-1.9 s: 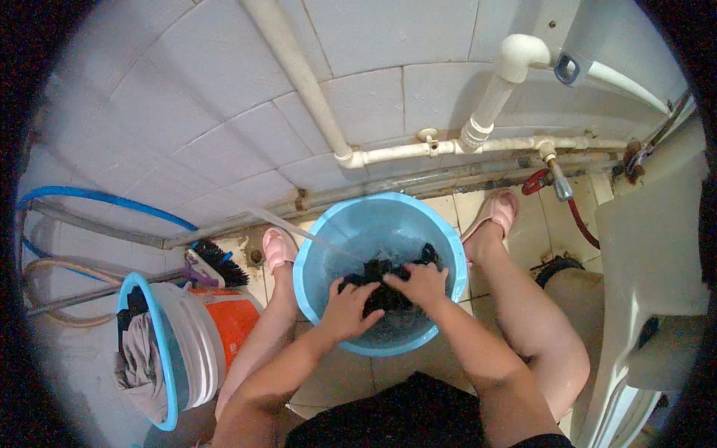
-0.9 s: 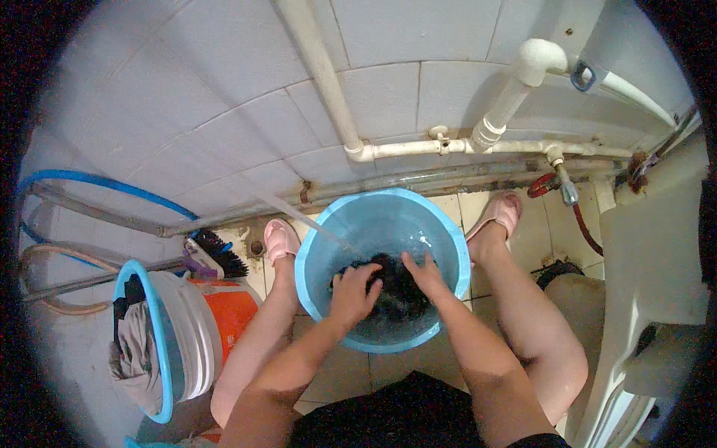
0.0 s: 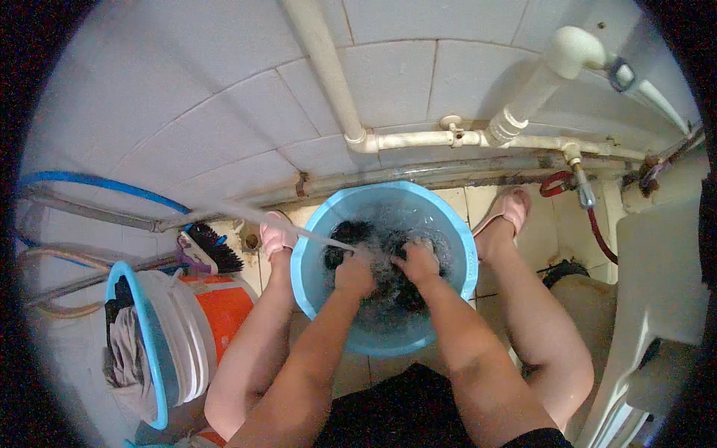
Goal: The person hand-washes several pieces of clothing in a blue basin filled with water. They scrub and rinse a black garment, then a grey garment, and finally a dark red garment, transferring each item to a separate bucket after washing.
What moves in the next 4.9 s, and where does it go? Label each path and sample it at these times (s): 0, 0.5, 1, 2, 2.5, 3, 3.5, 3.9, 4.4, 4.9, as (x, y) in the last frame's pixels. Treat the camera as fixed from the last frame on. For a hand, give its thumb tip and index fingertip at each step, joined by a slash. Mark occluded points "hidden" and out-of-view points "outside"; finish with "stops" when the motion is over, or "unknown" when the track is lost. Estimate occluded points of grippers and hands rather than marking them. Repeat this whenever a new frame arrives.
black garment: (387, 274) (388, 295) (407, 383) (357, 352) (389, 289) (390, 284) (387, 295) (378, 347) (383, 322) (384, 331)
left hand: (373, 274)/(371, 254) (349, 294)/(340, 284) (362, 311)/(344, 274) (149, 297)/(130, 271) (363, 294)/(364, 267) (373, 287)/(374, 266) (353, 316)/(342, 295) (292, 325)/(288, 296) (341, 370)/(355, 357) (338, 377)/(344, 366)
right hand: (396, 265)/(406, 247) (429, 280)/(434, 269) (451, 302)/(452, 284) (586, 172)/(591, 139) (420, 284)/(420, 254) (412, 275)/(408, 256) (423, 294)/(432, 275) (472, 301)/(472, 275) (452, 364)/(443, 353) (467, 366)/(459, 357)

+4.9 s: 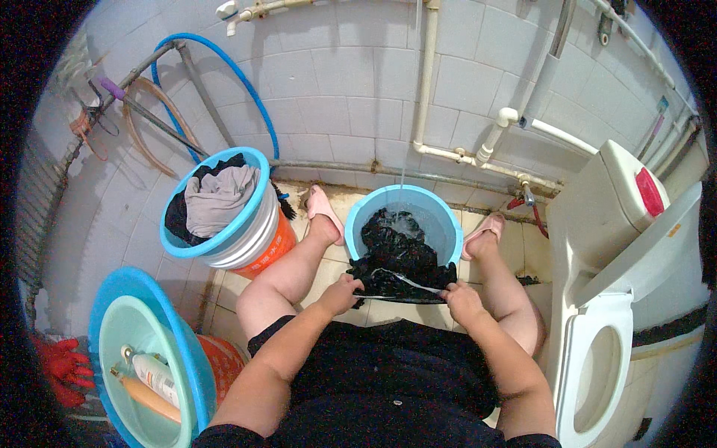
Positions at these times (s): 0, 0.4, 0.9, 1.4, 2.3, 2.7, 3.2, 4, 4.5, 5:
black garment: (399, 259) (405, 247) (396, 262) (400, 259) (398, 244) (401, 241) (447, 124) (387, 195) (394, 249) (408, 256)
left hand: (352, 296)/(359, 289) (344, 237)/(348, 228) (353, 302)/(344, 294) (340, 271)/(338, 269) (413, 278)/(403, 239) (387, 199)/(381, 198) outside/(442, 10) (321, 153)/(325, 152) (375, 264)/(372, 242) (375, 278)/(371, 258)
right hand: (450, 299)/(444, 294) (482, 226)/(472, 212) (467, 287)/(454, 278) (462, 307)/(461, 295) (408, 251)/(411, 241) (436, 236)/(437, 225) (392, 265)/(425, 223) (448, 153)/(438, 148) (413, 244)/(417, 209) (397, 274)/(388, 263)

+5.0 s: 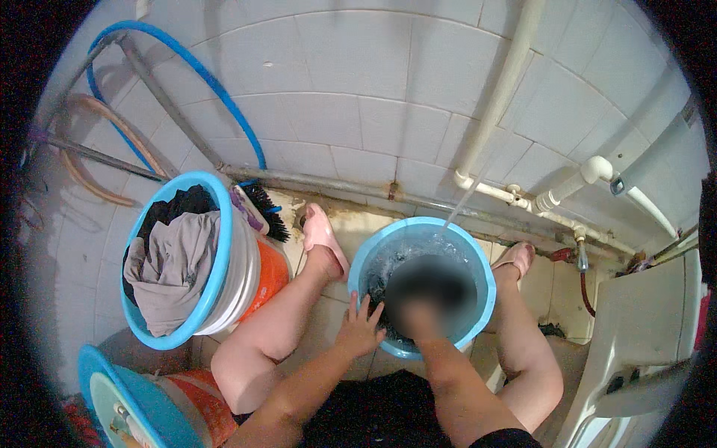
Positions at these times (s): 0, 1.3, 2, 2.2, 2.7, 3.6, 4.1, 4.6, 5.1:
black garment: (423, 291) (417, 302) (429, 286) (420, 298) (466, 307) (423, 291) (418, 302) (465, 308) (416, 297)
right hand: (408, 311)/(399, 296) (462, 282)/(449, 255) (421, 309)/(414, 297) (447, 311)/(439, 292) (564, 293)/(586, 214) (422, 310)/(420, 293) (466, 316)/(463, 288) (565, 273)/(591, 202) (433, 301)/(431, 272)

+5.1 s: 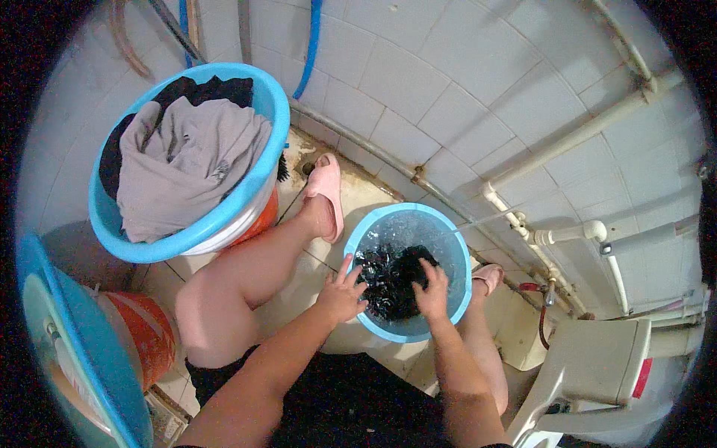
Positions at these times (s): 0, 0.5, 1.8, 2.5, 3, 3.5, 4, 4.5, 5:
black garment: (398, 280) (395, 279) (396, 279) (390, 276) (469, 302) (437, 290) (390, 281) (392, 287) (508, 282)
left hand: (365, 304)/(362, 288) (365, 306)/(362, 290) (364, 303)/(362, 296) (363, 306)/(359, 300) (366, 300)/(361, 295) (364, 300)/(360, 295) (362, 305)/(359, 300) (365, 305)/(370, 286) (430, 303)/(416, 245)
right hand: (412, 289)/(421, 261) (403, 298)/(397, 285) (415, 283)/(427, 260) (395, 290)/(397, 272) (532, 315)/(563, 277) (495, 290)/(513, 245) (385, 308)/(382, 288) (418, 297)/(419, 272) (574, 346)/(599, 291)

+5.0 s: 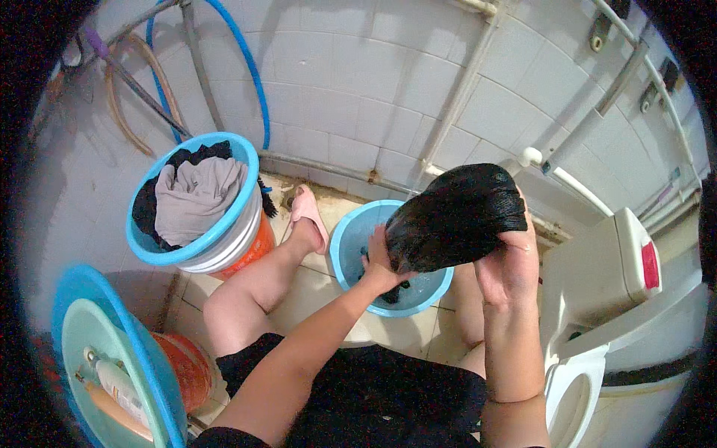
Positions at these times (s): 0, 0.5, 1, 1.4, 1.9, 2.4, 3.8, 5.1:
black garment: (448, 221) (416, 226) (407, 239) (409, 251) (407, 246) (430, 241) hidden (105, 370)
grey garment: (197, 197) (197, 197) (197, 197) (197, 197) (197, 197) (197, 197) (197, 197) (224, 133)
left hand: (411, 272)/(382, 228) (385, 185)/(399, 179) (360, 200)/(397, 206) (355, 260)/(375, 265) (381, 244)/(388, 193) (416, 278)/(455, 278) unknown
right hand: (495, 230)/(499, 181) (464, 260)/(457, 250) (461, 245)/(439, 228) (454, 244)/(436, 235) (449, 230)/(424, 224) (419, 197)/(410, 201) (89, 257)/(110, 227) (298, 38)/(300, 27)

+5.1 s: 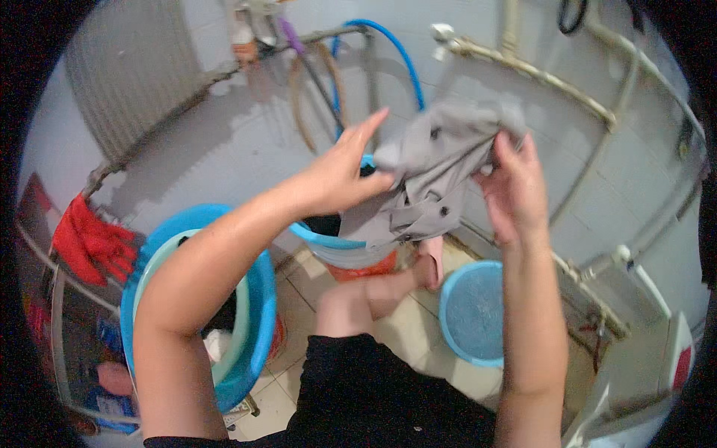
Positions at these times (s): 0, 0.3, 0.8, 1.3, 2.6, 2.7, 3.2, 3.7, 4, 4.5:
grey garment: (431, 174) (535, 240) (557, 274) (541, 281) (495, 311) (511, 294) (528, 285) (475, 324) (473, 324) (545, 274)
left hand: (384, 183)/(381, 117) (529, 201)/(535, 182) (561, 258)/(570, 250) (519, 225)/(529, 223) (476, 273)/(483, 264) (487, 245)/(494, 235) (525, 241)/(529, 232) (455, 331)/(462, 327) (455, 325)/(458, 321) (531, 201)/(533, 187)
right hand: (497, 133)/(494, 120) (602, 184)/(602, 163) (609, 258)/(621, 246) (583, 290)/(590, 280) (519, 323)/(531, 321) (545, 310)/(556, 310) (549, 312)/(560, 294) (469, 348)/(472, 334) (478, 348)/(477, 346) (600, 274)/(596, 273)

